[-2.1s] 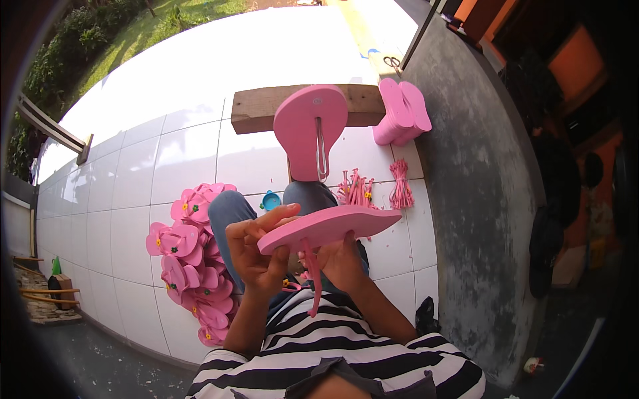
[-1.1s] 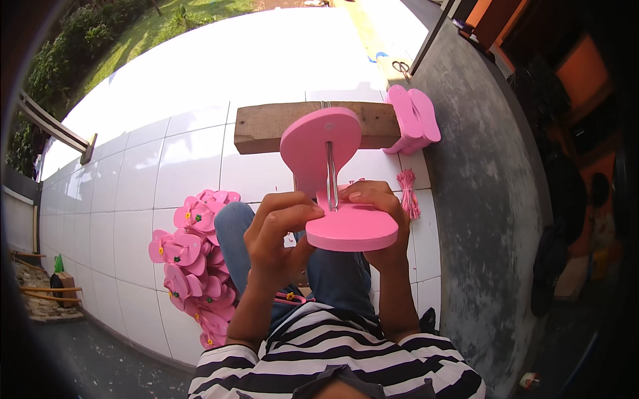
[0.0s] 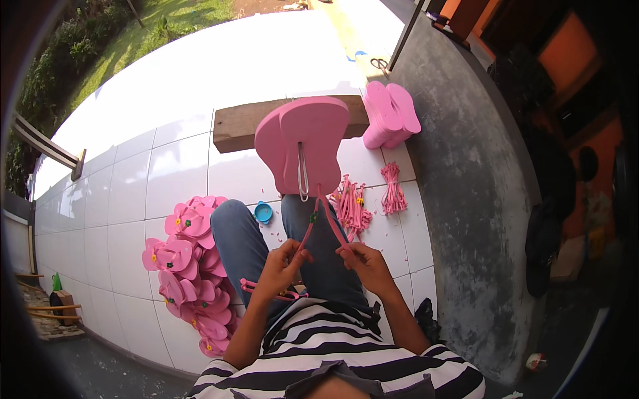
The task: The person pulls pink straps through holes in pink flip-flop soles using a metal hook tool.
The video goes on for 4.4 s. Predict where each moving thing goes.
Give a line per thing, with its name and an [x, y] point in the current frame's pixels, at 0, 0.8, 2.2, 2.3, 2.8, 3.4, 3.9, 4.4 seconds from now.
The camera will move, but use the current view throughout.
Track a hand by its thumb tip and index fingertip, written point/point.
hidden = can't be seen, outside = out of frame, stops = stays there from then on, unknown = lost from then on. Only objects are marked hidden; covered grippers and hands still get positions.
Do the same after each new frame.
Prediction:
pink flip-flop sole: [313, 145] [313, 145] [300, 161] [310, 163] [311, 163] [323, 274] [304, 249] [305, 225]
pink strap with green flower: [318, 216] [322, 216] [322, 220] [322, 220] [315, 241] [325, 325] [336, 319] hidden
left hand: [305, 250]/[305, 250] [301, 206]/[303, 207] [282, 174]/[274, 156] [280, 180]/[279, 153] [305, 140]/[323, 143] [320, 259]/[326, 254] [291, 225]/[292, 218] [322, 244]/[299, 234]
right hand: [344, 252]/[340, 250] [325, 211]/[321, 197] [305, 198]/[308, 184] [334, 185]/[346, 154] [303, 156]/[296, 122] [313, 266]/[328, 243] [299, 277]/[308, 278] [327, 220]/[327, 204]

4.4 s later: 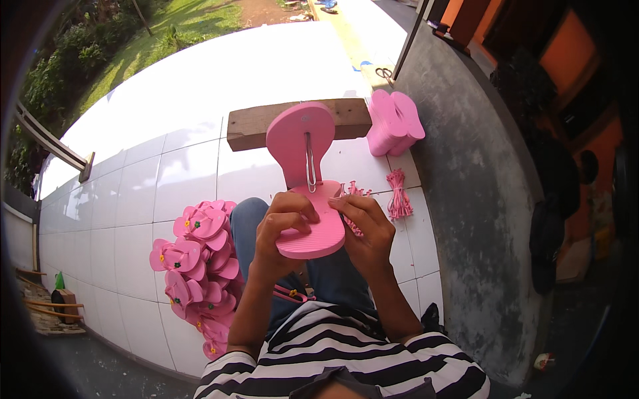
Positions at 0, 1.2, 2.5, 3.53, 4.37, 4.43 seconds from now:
pink flip-flop sole: [313, 224] [294, 157] [306, 153] [304, 158] stops
pink strap with green flower: hidden [295, 223] [310, 190] [301, 201] [309, 203] [309, 203]
left hand: [330, 239]/[308, 226] [313, 265]/[316, 258] [304, 142]/[292, 124] [299, 149]/[282, 127] stops
right hand: [334, 217]/[335, 201] [308, 280]/[305, 283] [325, 180]/[309, 196] [315, 191]/[312, 210] [329, 199]/[325, 218] [330, 199]/[324, 218]

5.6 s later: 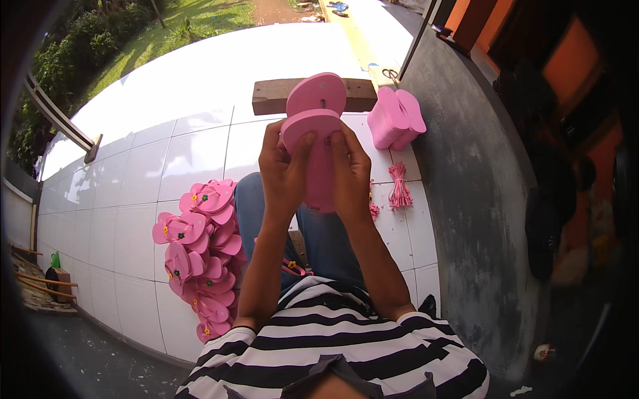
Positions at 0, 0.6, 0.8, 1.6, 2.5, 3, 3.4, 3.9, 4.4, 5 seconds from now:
pink flip-flop sole: [316, 160] [328, 235] [326, 232] [394, 229] [397, 221] stops
pink flip-flop sole: [316, 95] [316, 95] [316, 95] [316, 95] [316, 95] [318, 118] [315, 116] [317, 116] [315, 117] [320, 139]
pink strap with green flower: hidden hidden [332, 261] [393, 234] hidden hidden hidden hidden hidden hidden
pink strap with yellow flower: [292, 266] [292, 266] [292, 266] [303, 248] [357, 178] [350, 169] [340, 164] [339, 150] [346, 152] [337, 163]
left hand: [310, 141]/[301, 129] [333, 220]/[318, 200] [322, 202]/[308, 188] [296, 254]/[294, 249] [295, 127]/[297, 118] [318, 90]/[311, 83] [322, 96]/[314, 85] [320, 97]/[312, 87] [317, 100]/[316, 89] [313, 131]/[309, 118]
right hand: [336, 145]/[325, 132] [344, 236]/[349, 210] [356, 240]/[347, 232] [391, 239]/[394, 233] [338, 159]/[340, 149] [337, 160]/[341, 148] [335, 161]/[338, 153] [335, 154]/[334, 145] [333, 154]/[336, 141] [342, 124]/[328, 107]

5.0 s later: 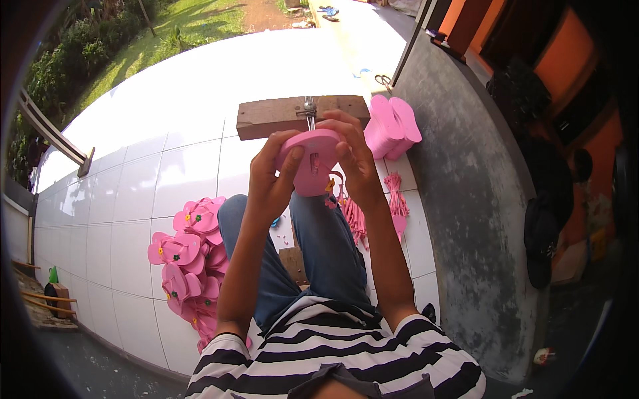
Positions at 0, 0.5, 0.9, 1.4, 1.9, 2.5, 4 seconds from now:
pink flip-flop sole: [313, 161] [318, 190] [319, 192] [320, 196] [317, 194] [328, 261] [350, 197]
pink strap with yellow flower: [332, 187] [332, 204] [342, 202] [334, 202] [328, 200] [347, 278] [337, 210]
left hand: [305, 152]/[301, 138] [314, 170]/[308, 153] [325, 184]/[319, 163] [325, 179]/[322, 164] [323, 178]/[319, 161] [335, 247]/[331, 231] [280, 203]/[272, 184]
right hand: [336, 146]/[320, 126] [318, 166]/[315, 149] [331, 170]/[320, 144] [326, 174]/[313, 158] [325, 175]/[317, 158] [341, 243]/[334, 221] [355, 198]/[362, 185]

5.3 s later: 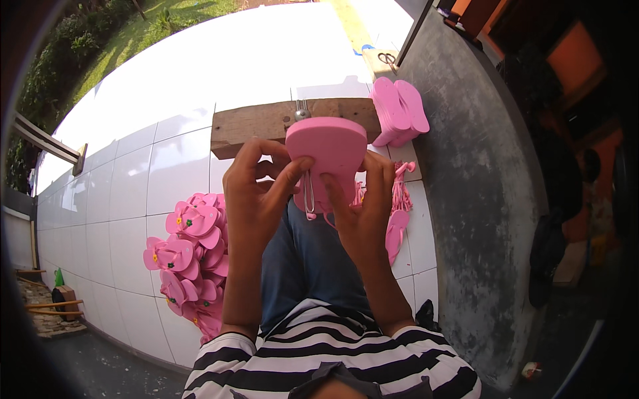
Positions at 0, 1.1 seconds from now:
pink flip-flop sole: [326, 162] [319, 139]
left hand: [306, 165]/[289, 164] [314, 217]/[301, 193]
right hand: [326, 181]/[352, 154] [345, 219]/[349, 207]

